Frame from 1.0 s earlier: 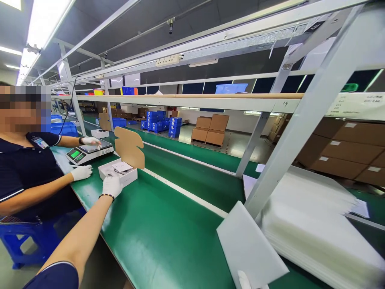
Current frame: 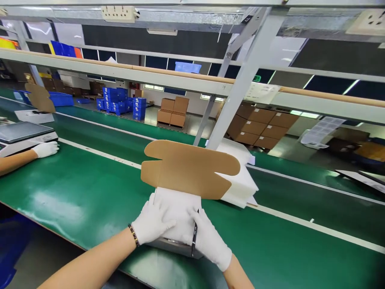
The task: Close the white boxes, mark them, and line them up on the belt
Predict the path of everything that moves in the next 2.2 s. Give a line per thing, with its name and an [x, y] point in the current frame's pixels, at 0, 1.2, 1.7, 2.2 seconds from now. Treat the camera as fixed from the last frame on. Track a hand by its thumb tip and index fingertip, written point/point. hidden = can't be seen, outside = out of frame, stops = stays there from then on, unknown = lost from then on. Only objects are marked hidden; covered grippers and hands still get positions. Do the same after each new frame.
white cardboard box: [176, 215] [184, 218] [184, 230] [185, 248]
white foam sheet: [176, 213] [186, 223] [186, 223] hidden
black pen: [195, 234] [248, 211] [229, 248] outside
left hand: [173, 220]/[168, 198] [162, 177]/[169, 175] unknown
right hand: [185, 237]/[185, 210] [243, 195]/[226, 199] unknown

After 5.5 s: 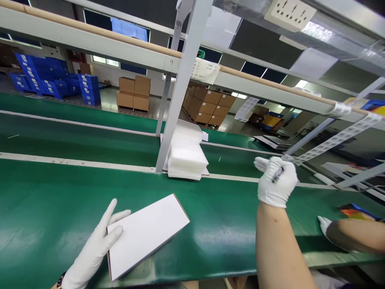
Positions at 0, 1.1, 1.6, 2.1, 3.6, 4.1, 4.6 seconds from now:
white cardboard box: [147, 235] [146, 231] [145, 230] [236, 209] stops
white cardboard box: hidden hidden hidden hidden outside outside [103, 226]
black pen: [277, 175] [196, 193] [198, 191] [189, 233] hidden hidden [128, 242]
left hand: [123, 218]/[117, 201] [131, 218]/[135, 204] [116, 257]/[132, 206] unknown
right hand: [273, 157]/[264, 162] [177, 188]/[184, 202] [182, 185]/[187, 200] [176, 225]/[173, 226] unknown

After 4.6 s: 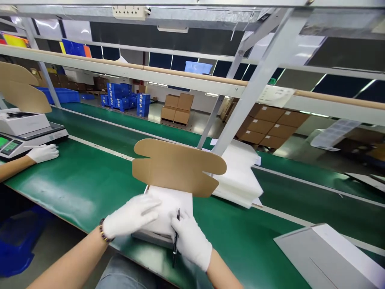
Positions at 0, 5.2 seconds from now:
white cardboard box: [167, 213] [202, 223]
black pen: [176, 237] [246, 259]
left hand: [155, 218]/[160, 209] [178, 202]/[169, 183]
right hand: [176, 234]/[168, 215] [237, 236]/[222, 228]

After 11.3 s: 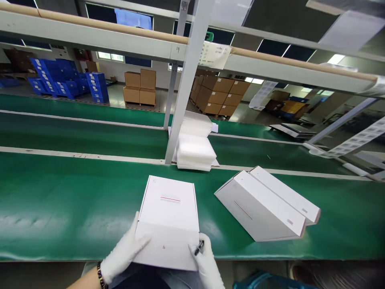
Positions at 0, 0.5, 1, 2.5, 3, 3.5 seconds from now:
white cardboard box: [168, 221] [166, 180] [161, 205] [134, 201] [237, 194] [272, 205]
black pen: [199, 247] [203, 177] [200, 206] [195, 167] [222, 252] [221, 206]
left hand: [149, 231]/[139, 210] [147, 165]/[146, 161] [135, 192]/[141, 188] [144, 208]/[157, 192] unknown
right hand: [190, 238]/[193, 239] [196, 169]/[200, 173] [195, 201]/[194, 208] [180, 166]/[186, 178] [205, 222]/[197, 212] [220, 197]/[219, 200]

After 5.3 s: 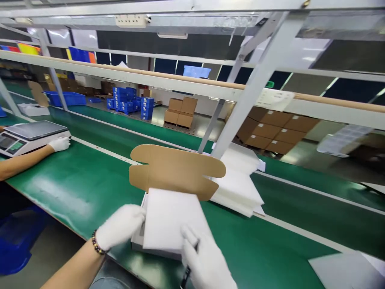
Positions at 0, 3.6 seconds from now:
white cardboard box: [170, 217] [199, 218]
left hand: [145, 206]/[151, 210] [174, 216]/[175, 201]

